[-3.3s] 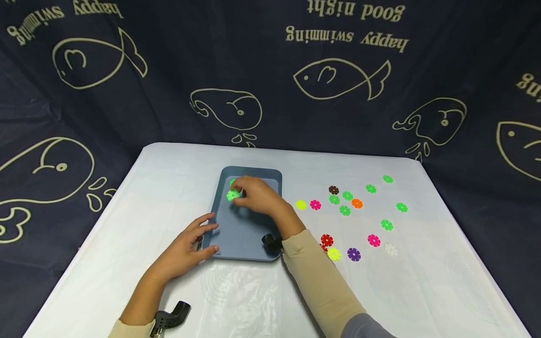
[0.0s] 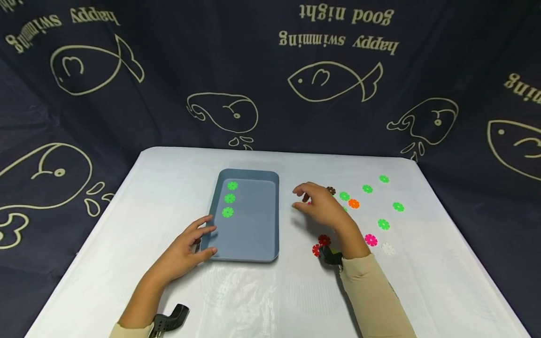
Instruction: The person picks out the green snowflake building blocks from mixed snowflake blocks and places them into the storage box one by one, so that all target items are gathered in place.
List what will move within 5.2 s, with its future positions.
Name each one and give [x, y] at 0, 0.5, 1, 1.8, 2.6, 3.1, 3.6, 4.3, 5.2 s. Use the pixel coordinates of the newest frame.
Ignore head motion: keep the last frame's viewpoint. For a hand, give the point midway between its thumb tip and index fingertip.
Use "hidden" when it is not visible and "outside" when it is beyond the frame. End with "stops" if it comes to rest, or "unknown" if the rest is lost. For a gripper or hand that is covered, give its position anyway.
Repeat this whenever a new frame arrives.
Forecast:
green snowflake block: [341, 211] [341, 211] [341, 211] [343, 214] [344, 213] [343, 211] [339, 209] [331, 210] [319, 210]
right hand: [294, 203] [338, 209] [342, 213] [344, 217] [345, 215] [344, 213] [339, 214] [331, 213] [318, 214]

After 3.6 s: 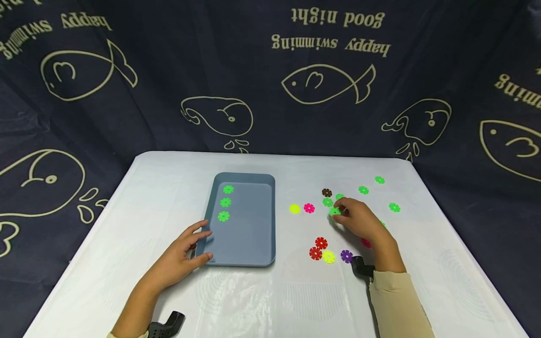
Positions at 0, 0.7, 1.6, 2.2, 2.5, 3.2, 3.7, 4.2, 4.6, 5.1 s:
green snowflake block: [335, 211] [327, 212] [314, 212] [306, 213] [302, 213] [285, 204] [264, 201] [244, 202] [237, 201] [226, 200]
right hand: [335, 215] [327, 215] [314, 216] [305, 217] [302, 217] [284, 208] [264, 205] [243, 206] [235, 205] [224, 204]

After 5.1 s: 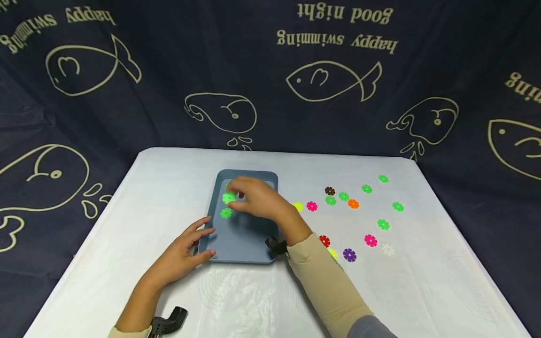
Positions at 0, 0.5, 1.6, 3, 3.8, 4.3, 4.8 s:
green snowflake block: [229, 197] [224, 207] [224, 224] stops
right hand: [227, 202] [221, 211] [223, 229] [233, 212] [296, 201] [329, 201] [334, 202]

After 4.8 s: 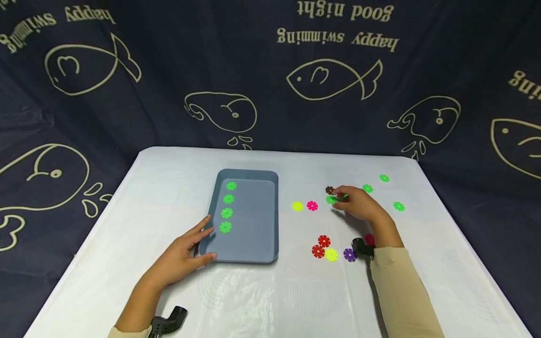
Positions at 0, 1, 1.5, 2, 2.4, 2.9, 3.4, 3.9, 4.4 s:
green snowflake block: [330, 200] [331, 201] [331, 203] [331, 202] [329, 200] [315, 196] [298, 195] [275, 200] [255, 203]
right hand: [335, 202] [333, 205] [333, 205] [333, 204] [330, 202] [316, 200] [297, 198] [275, 204] [254, 208]

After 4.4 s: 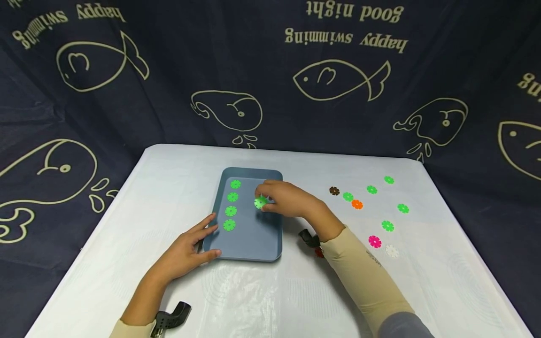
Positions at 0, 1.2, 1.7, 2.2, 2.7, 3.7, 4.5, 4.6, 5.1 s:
green snowflake block: [260, 202] [228, 223] [224, 236] [224, 239] stops
right hand: [259, 207] [227, 228] [224, 241] [224, 244] [224, 243] [275, 207] [343, 195] [345, 195] [348, 198]

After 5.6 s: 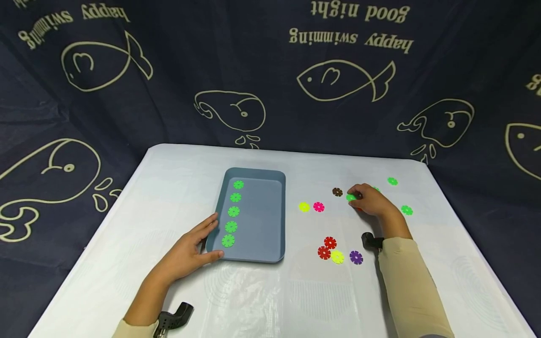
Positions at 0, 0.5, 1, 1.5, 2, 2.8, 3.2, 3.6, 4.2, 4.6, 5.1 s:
green snowflake block: [351, 197] [351, 196] [345, 190] [334, 182] [318, 175] [282, 172] [269, 175] [261, 176] [250, 181] stops
right hand: [351, 199] [351, 199] [345, 193] [333, 184] [316, 178] [279, 175] [267, 177] [259, 179] [248, 183] stops

